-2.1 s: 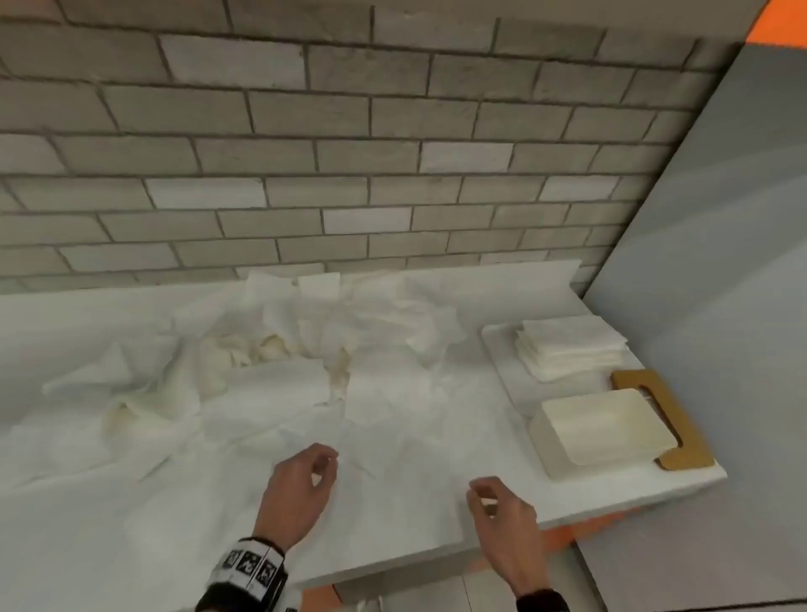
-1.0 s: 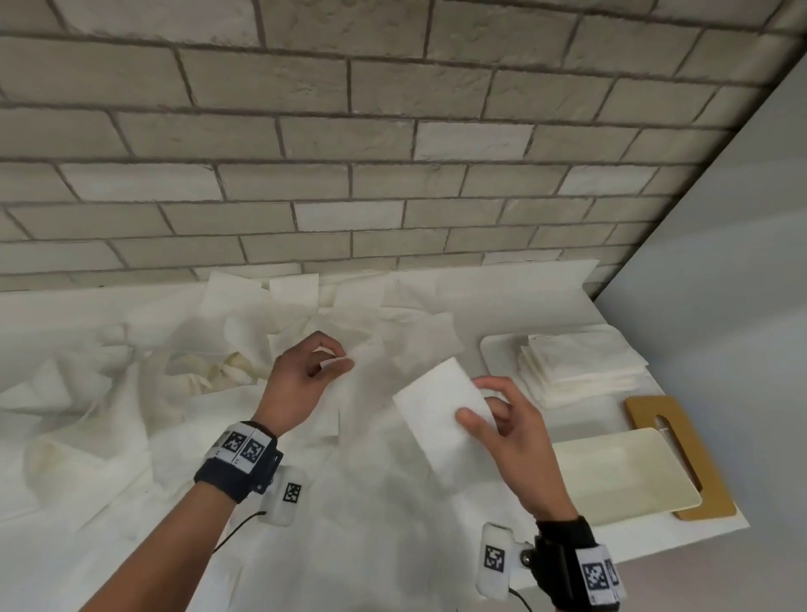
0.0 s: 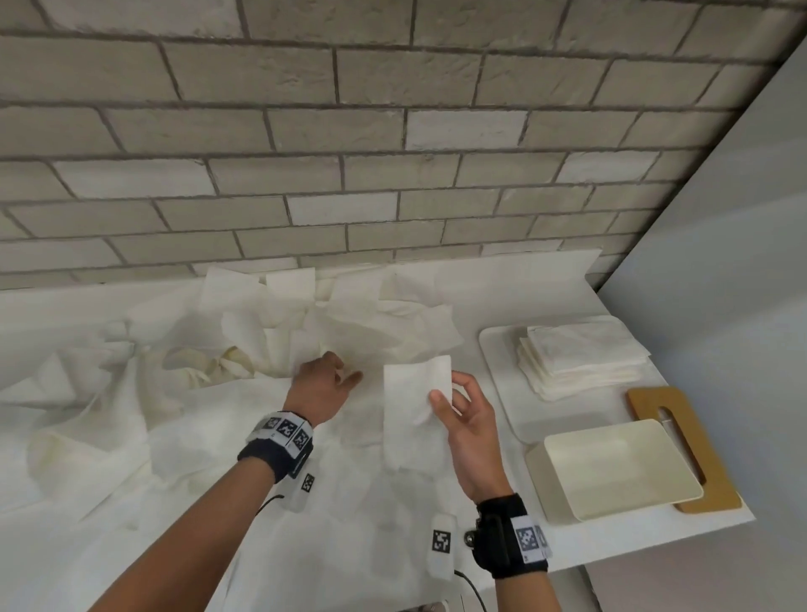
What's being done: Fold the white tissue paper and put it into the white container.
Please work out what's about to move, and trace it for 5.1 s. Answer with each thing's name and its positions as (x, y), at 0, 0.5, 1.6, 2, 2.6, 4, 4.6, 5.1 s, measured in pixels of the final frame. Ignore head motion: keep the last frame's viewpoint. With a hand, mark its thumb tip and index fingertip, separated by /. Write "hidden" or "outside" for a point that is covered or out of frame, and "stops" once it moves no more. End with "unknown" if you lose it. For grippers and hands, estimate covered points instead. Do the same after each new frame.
white tissue paper: (416, 414) (413, 447) (407, 381) (455, 381) (628, 413) (630, 475) (630, 475) hidden
white tissue paper: hidden hidden hidden hidden hidden hidden (462, 400) (598, 443)
white tissue paper: hidden hidden hidden hidden hidden hidden (345, 390) (477, 397)
left hand: (357, 374)/(339, 373) (358, 369)/(362, 374) (378, 371)/(379, 346) (407, 332)/(433, 340) (625, 374)/(623, 378) (358, 430)/(353, 401) (350, 379)/(342, 378) (466, 383)/(490, 362)
right hand: (435, 395)/(439, 383) (430, 416)/(440, 431) (434, 352)/(439, 361) (479, 354)/(484, 366) (644, 392)/(658, 383) (453, 389)/(456, 370) (478, 377)/(489, 351) (636, 442)/(641, 435)

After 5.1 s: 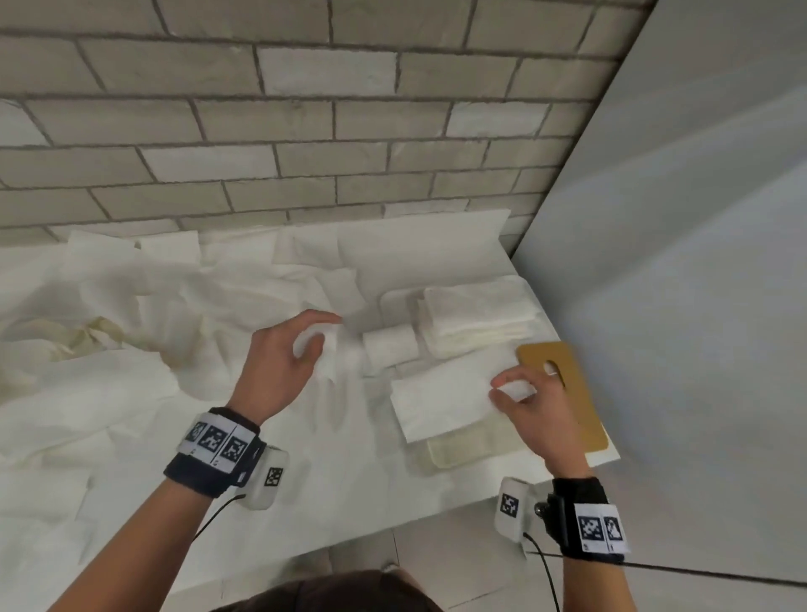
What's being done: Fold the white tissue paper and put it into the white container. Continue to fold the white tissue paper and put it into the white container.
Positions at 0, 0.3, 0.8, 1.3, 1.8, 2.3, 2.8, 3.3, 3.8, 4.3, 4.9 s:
white tissue paper: (450, 394) (477, 422) (507, 445) hidden hidden hidden hidden hidden hidden hidden hidden
white tissue paper: (323, 353) (454, 348) (525, 389) (474, 419) (476, 425) (476, 425) hidden hidden hidden hidden hidden
white tissue paper: hidden hidden hidden hidden (258, 381) (210, 404) (367, 379) (506, 410) (476, 416) (476, 416) hidden
white tissue paper: (388, 346) (388, 346) (388, 346) (388, 346) (388, 346) (388, 346) (388, 346) (388, 346) (388, 346) (375, 348) (353, 340)
white tissue paper: hidden hidden hidden hidden hidden hidden hidden hidden hidden (317, 350) (294, 317)
left hand: (318, 340)/(340, 319) (456, 350)/(473, 340) (489, 384)/(501, 366) (230, 405)/(233, 387) (188, 364)/(187, 360) (206, 310)/(204, 307) (364, 316)/(380, 326) (457, 414)/(451, 373) (335, 372)/(334, 355) (305, 367)/(299, 367) (290, 331)/(286, 295)
right hand: (494, 392)/(495, 385) (515, 417)/(506, 417) (544, 382)/(575, 343) (507, 407)/(511, 378) (253, 393)/(282, 370) (231, 392)/(230, 380) (388, 349)/(397, 345) (537, 399)/(555, 383) (484, 364)/(496, 363) (394, 341)/(402, 304) (377, 337)/(386, 339)

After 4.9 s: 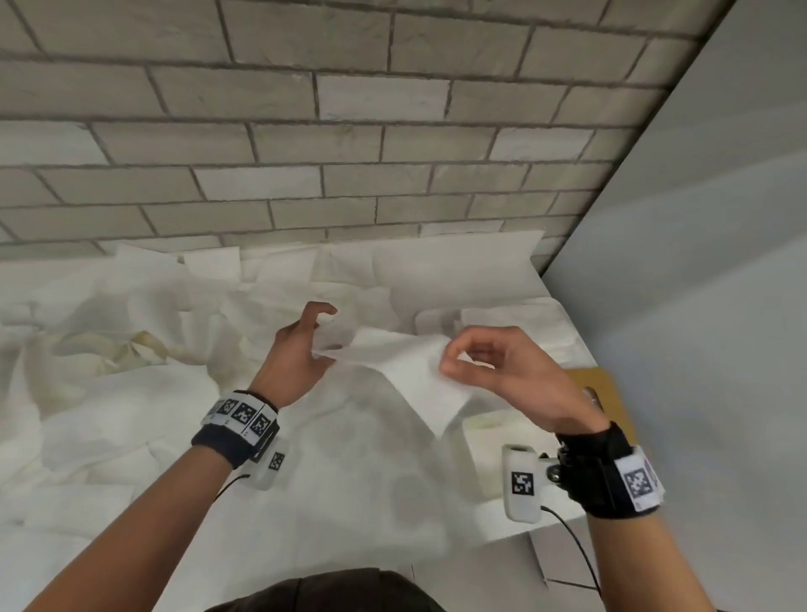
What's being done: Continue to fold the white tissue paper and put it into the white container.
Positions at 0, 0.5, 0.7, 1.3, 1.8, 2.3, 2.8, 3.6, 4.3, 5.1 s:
white tissue paper: (416, 372) (513, 457) (513, 458) (568, 478) hidden hidden hidden hidden hidden hidden
white tissue paper: (332, 336) (437, 348) (500, 368) (527, 392) (505, 444) (550, 446) (550, 446) (550, 446) hidden hidden
white tissue paper: hidden hidden hidden hidden hidden hidden (178, 388) (295, 401) (523, 431) (519, 460)
left hand: (336, 353)/(333, 318) (457, 374)/(452, 370) (538, 385)/(531, 380) (530, 405)/(509, 397) (501, 454)/(482, 422) (249, 389)/(253, 369) (177, 371)/(176, 366) (282, 330)/(299, 340) (460, 446)/(459, 418) (82, 545)/(118, 501)
right hand: (441, 370)/(449, 372) (548, 457)/(540, 445) (551, 454)/(539, 437) (603, 411)/(625, 391) (556, 430)/(561, 425) (451, 405)/(454, 399) (307, 377)/(329, 370) (301, 351)/(311, 344) (577, 429)/(580, 415) (377, 461)/(370, 462)

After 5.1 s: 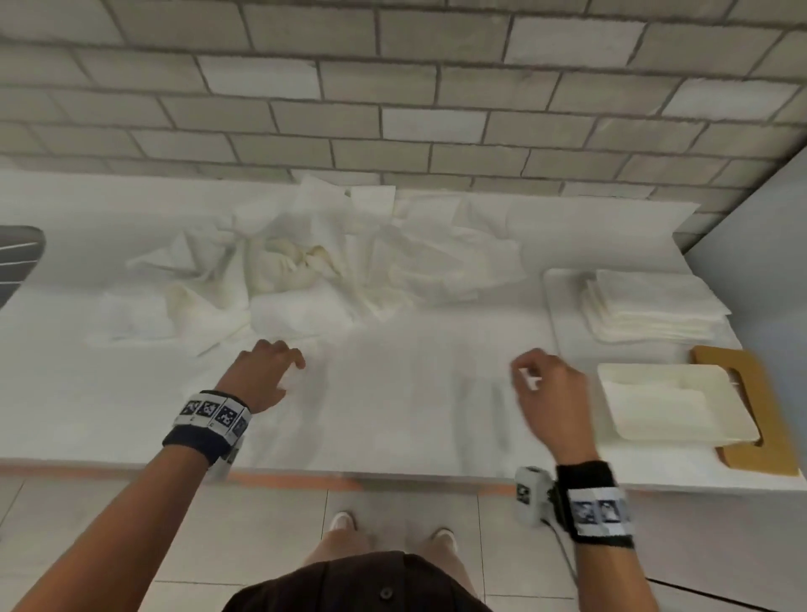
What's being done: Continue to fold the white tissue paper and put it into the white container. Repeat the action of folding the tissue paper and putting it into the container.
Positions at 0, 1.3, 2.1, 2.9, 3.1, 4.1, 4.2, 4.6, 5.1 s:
white tissue paper: hidden (301, 399) (353, 346) (674, 404) (646, 400) (648, 407) stops
white tissue paper: hidden hidden hidden hidden hidden (304, 400) (308, 394) (340, 379) (376, 368)
left hand: (279, 390)/(301, 367) (283, 381)/(292, 348) (337, 296)/(341, 304) (618, 389)/(620, 369) (553, 399)/(555, 387) (288, 388)/(281, 378) (304, 385)/(293, 372) (339, 383)/(335, 350) (338, 368)/(346, 355)
right hand: (517, 376)/(513, 373) (318, 398)/(317, 391) (371, 303)/(378, 312) (727, 395)/(747, 374) (714, 406)/(699, 392) (314, 373)/(340, 375) (320, 360)/(355, 350) (377, 330)/(381, 329) (359, 339)/(358, 330)

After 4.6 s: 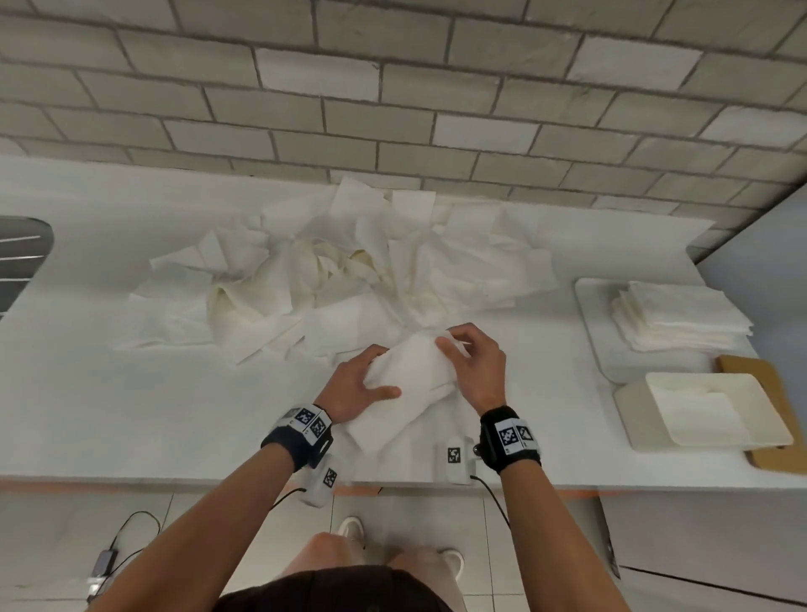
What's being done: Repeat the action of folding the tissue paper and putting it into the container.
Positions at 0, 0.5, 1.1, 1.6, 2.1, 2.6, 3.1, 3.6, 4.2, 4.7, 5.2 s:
white tissue paper: (403, 389) (449, 379) (409, 379) (411, 389) (422, 385) (430, 395) (417, 388) (426, 399) (422, 387) (455, 398) (722, 396)
left hand: (403, 392)/(393, 359) (392, 376)/(400, 363) (396, 369)/(398, 370) (380, 369)/(378, 373) (381, 379)/(372, 389) (399, 386)/(390, 388) (390, 407)/(381, 395) (396, 400)/(391, 401) (383, 378)/(388, 364) (413, 399)/(416, 381) (675, 382)/(657, 387)
right hand: (441, 339)/(446, 338) (457, 352)/(456, 343) (443, 360)/(451, 351) (448, 365)/(465, 374) (449, 358)/(474, 370) (446, 380)/(454, 369) (428, 372)/(423, 354) (426, 391)/(409, 362) (447, 365)/(443, 356) (475, 393)/(482, 378) (771, 393)/(789, 386)

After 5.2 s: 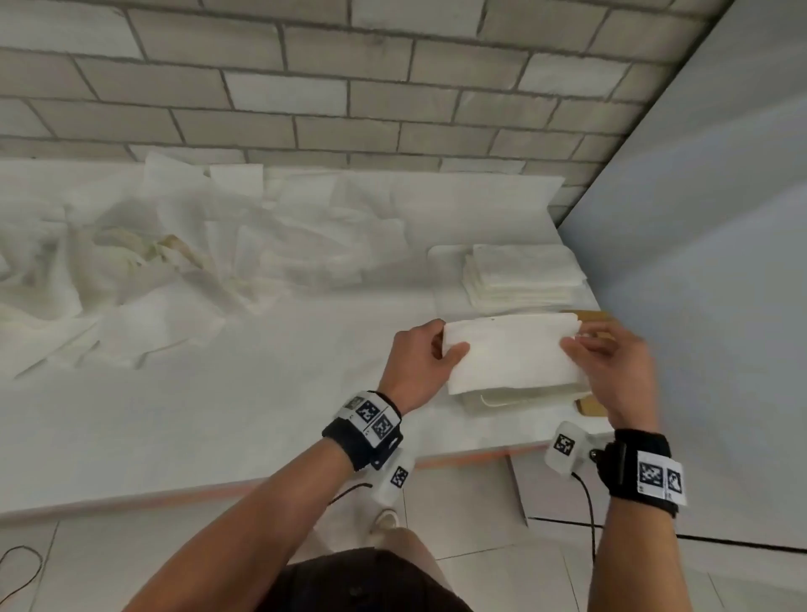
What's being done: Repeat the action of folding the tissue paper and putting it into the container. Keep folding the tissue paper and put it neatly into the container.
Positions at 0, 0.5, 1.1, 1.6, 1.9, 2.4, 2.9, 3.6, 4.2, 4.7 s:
white tissue paper: (513, 352) (533, 378) (533, 378) (533, 378) (533, 378) (533, 378) (533, 378) (533, 378) (533, 378) hidden
white tissue paper: hidden hidden hidden (257, 217) (257, 217) (252, 207) (157, 183) (221, 201) (525, 312) (587, 359)
left hand: (464, 344)/(451, 351) (470, 355)/(462, 339) (263, 253)/(270, 219) (250, 314)/(255, 309) (271, 244)/(262, 250) (270, 238)/(263, 227) (211, 224)/(201, 202) (263, 160)/(266, 239) (501, 293)/(494, 315) (518, 327)/(506, 333)
right hand: (562, 344)/(577, 335) (557, 373)/(556, 362) (331, 259)/(328, 238) (313, 300)/(317, 272) (315, 314)/(329, 261) (335, 332)/(286, 303) (257, 323)/(281, 302) (307, 239)/(313, 240) (484, 346)/(501, 348) (591, 352)/(590, 353)

